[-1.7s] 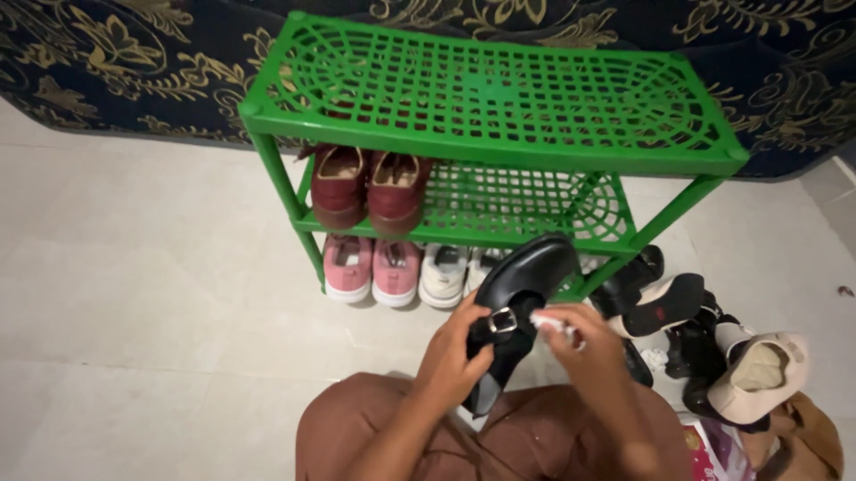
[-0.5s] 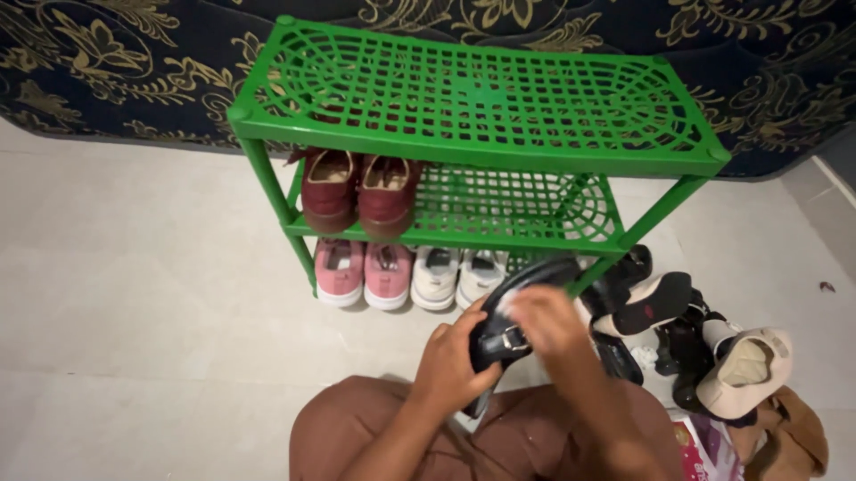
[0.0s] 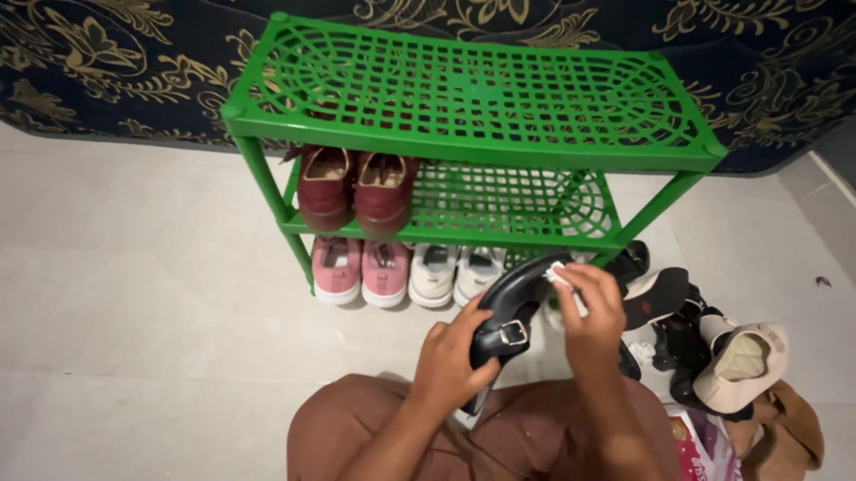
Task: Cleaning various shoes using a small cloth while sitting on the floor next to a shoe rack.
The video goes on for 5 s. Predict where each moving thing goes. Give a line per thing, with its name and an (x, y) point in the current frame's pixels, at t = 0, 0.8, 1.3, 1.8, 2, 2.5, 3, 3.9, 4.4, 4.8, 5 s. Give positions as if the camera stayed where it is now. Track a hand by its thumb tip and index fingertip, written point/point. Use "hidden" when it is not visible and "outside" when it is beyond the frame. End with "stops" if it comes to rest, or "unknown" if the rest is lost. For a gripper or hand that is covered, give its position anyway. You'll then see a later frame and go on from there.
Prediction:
small white wipe cloth: (558, 275) (561, 276) (548, 277) (539, 274) (521, 284) (518, 279) (518, 268) (523, 253) (503, 268) (499, 272) (497, 272)
left hand: (492, 363)/(489, 312) (487, 356)/(476, 304) (483, 350)/(470, 302) (481, 348)/(468, 305) (476, 344)/(464, 306) (475, 344)/(464, 312) (475, 339)/(463, 311) (478, 335)/(462, 313) (470, 334)/(454, 314) (475, 338)/(459, 316) (479, 342)/(465, 317)
right hand: (564, 283)/(559, 270) (567, 283)/(561, 280) (552, 287)/(551, 281) (547, 284)/(542, 275) (527, 294)/(520, 281) (525, 288)/(520, 274) (524, 275)/(517, 263) (532, 255)/(525, 244) (512, 276)/(504, 264) (516, 275)/(508, 262) (507, 285)/(501, 272)

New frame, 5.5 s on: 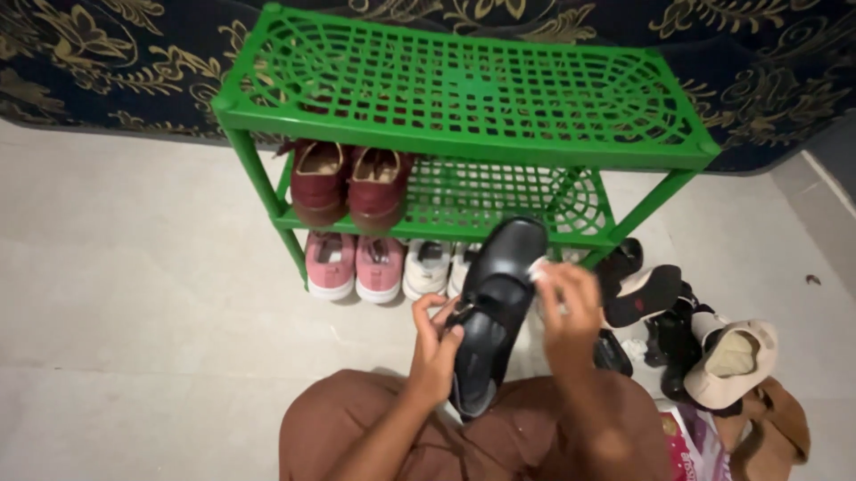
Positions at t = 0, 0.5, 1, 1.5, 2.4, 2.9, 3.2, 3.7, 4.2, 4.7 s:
black leather shoe with buckle strap: (494, 314) (486, 312) (465, 302) (456, 297) (463, 297) (463, 297) (461, 296) (469, 301) (462, 300) (450, 294)
small white wipe cloth: (539, 270) (510, 284) (498, 285) (499, 287) (473, 318) (467, 316) (474, 343) (485, 306) (471, 330) (557, 319)
left hand: (458, 326)/(445, 304) (453, 320)/(454, 295) (431, 311)/(436, 292) (423, 307)/(425, 284) (431, 308)/(434, 286) (429, 309)/(432, 285) (428, 309)/(429, 288) (436, 313)/(437, 295) (428, 313)/(428, 293) (419, 312)/(414, 287)
right hand: (544, 281)/(540, 273) (519, 291)/(513, 280) (506, 293)/(499, 287) (508, 298)/(503, 285) (484, 327)/(480, 313) (478, 330)/(468, 310) (486, 356)/(480, 342) (495, 319)/(490, 301) (484, 346)/(475, 331) (565, 337)/(562, 320)

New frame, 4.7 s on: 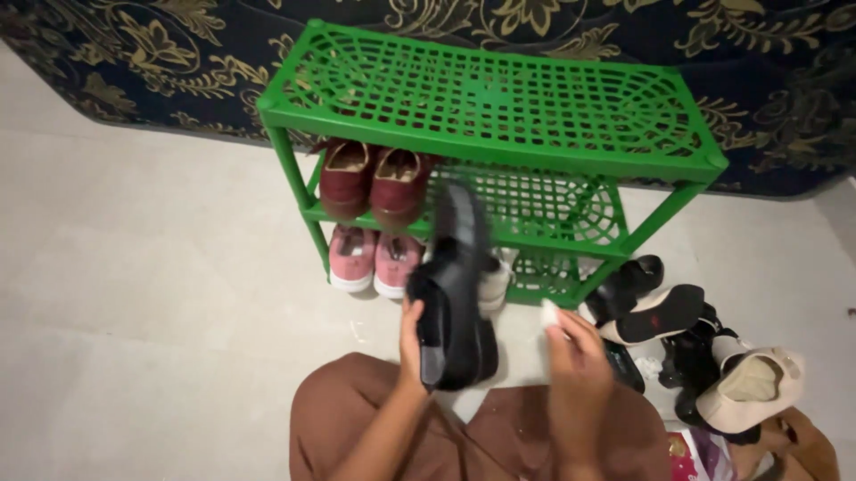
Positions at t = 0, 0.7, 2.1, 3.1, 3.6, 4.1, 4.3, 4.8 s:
black leather shoe with buckle strap: (452, 289) (429, 306) (479, 309) (500, 335) (507, 331) (486, 300) (435, 292) (431, 306)
small white wipe cloth: (550, 314) (549, 350) (559, 378) (545, 348) (527, 368) (522, 364) (512, 376) (519, 350)
left hand: (421, 304)/(418, 281) (474, 325)/(457, 306) (455, 320)/(505, 289) (480, 348)/(493, 327) (492, 345)/(492, 319) (508, 338)/(434, 283) (469, 319)/(381, 294) (476, 332)/(394, 314)
right hand: (556, 331)/(555, 315) (558, 360)/(557, 348) (563, 393)/(560, 378) (563, 360)/(548, 341) (548, 385)/(525, 369) (549, 381)/(528, 364) (523, 388)/(512, 372) (524, 358)/(524, 344)

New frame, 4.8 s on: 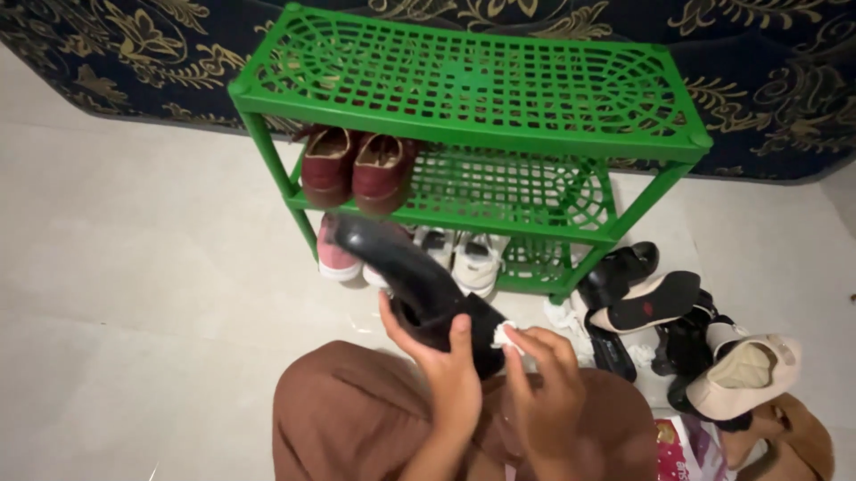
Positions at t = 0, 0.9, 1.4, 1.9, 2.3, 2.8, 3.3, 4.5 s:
black leather shoe with buckle strap: (417, 290) (468, 303) (488, 315) (501, 300) stops
small white wipe cloth: (506, 335) (534, 354) (532, 357) (524, 357) (509, 363) (504, 366) (499, 381) (521, 319)
left hand: (461, 316)/(382, 297) (433, 314)/(457, 296) (451, 328)/(465, 295) (493, 348)/(472, 265) (495, 345)/(469, 262) (492, 340)/(468, 263) (490, 350)/(466, 269) (516, 339)/(457, 283)
right hand: (510, 344)/(510, 329) (536, 363)/(527, 352) (538, 363)/(529, 355) (522, 351)/(522, 355) (523, 366)/(508, 361) (523, 371)/(508, 369) (520, 381)/(502, 384) (531, 332)/(521, 318)

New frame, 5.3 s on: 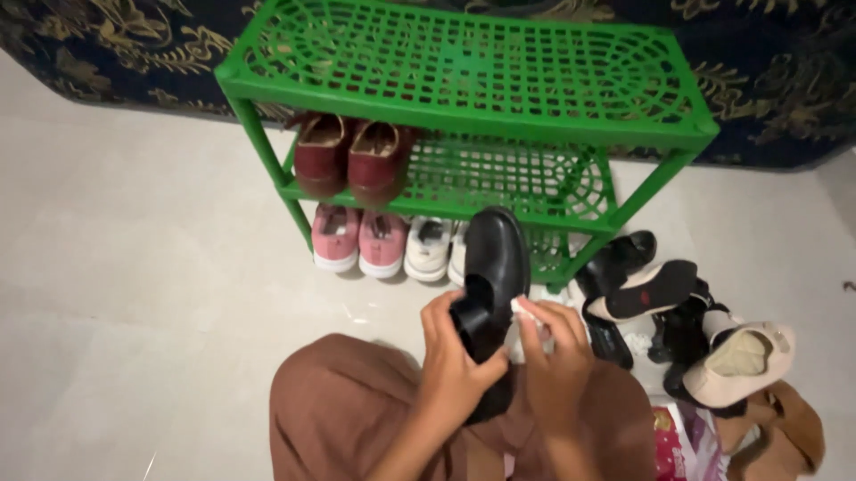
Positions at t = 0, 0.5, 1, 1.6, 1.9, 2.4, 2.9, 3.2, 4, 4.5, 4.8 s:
black leather shoe with buckle strap: (490, 305) (522, 321) (487, 317) (467, 316) (465, 315) (473, 322) stops
small white wipe cloth: (522, 309) (579, 303) (534, 288) (509, 291) (505, 282) (512, 282) (494, 277) (479, 286) (495, 265) (471, 280) (465, 291)
left hand: (503, 354)/(461, 294) (528, 374)/(497, 303) (467, 325)/(457, 281) (450, 329)/(435, 285) (444, 324)/(433, 284) (454, 336)/(439, 284) (458, 339)/(436, 280) (463, 347)/(441, 282) (468, 357)/(449, 287) (472, 358)/(439, 297) (474, 359)/(441, 298)
right hand: (527, 316)/(520, 300) (577, 303)/(581, 293) (535, 297)/(540, 283) (514, 304)/(514, 288) (511, 293)/(510, 277) (516, 294)/(506, 282) (499, 289)/(488, 274) (488, 296)/(474, 284) (505, 279)/(494, 263) (476, 304)/(466, 281) (473, 312)/(460, 293)

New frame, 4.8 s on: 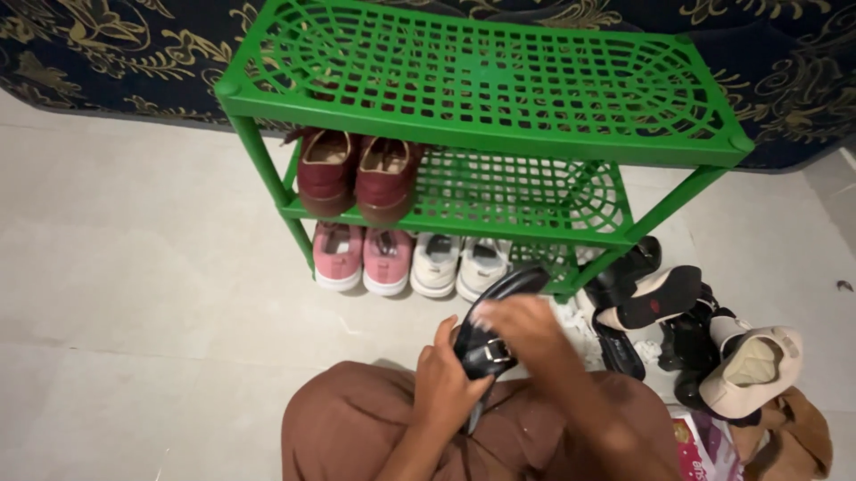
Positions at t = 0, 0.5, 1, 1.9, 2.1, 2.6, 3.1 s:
black leather shoe with buckle strap: (488, 342) (489, 339) (488, 333) (482, 335) (490, 338) (481, 338) (463, 335)
small white wipe cloth: (484, 314) (501, 299) (520, 280) (499, 288) (523, 265) (515, 276) (499, 299)
left hand: (490, 379)/(453, 317) (488, 376)/(455, 321) (483, 373)/(464, 316) (468, 355)/(450, 312) (473, 357)/(459, 314) (462, 351)/(448, 316) (441, 343)/(431, 315)
right hand: (494, 335)/(479, 316) (505, 317)/(496, 301) (532, 290)/(518, 279) (500, 300)/(503, 289) (532, 274)/(524, 262) (527, 287)/(515, 275) (511, 310)/(500, 296)

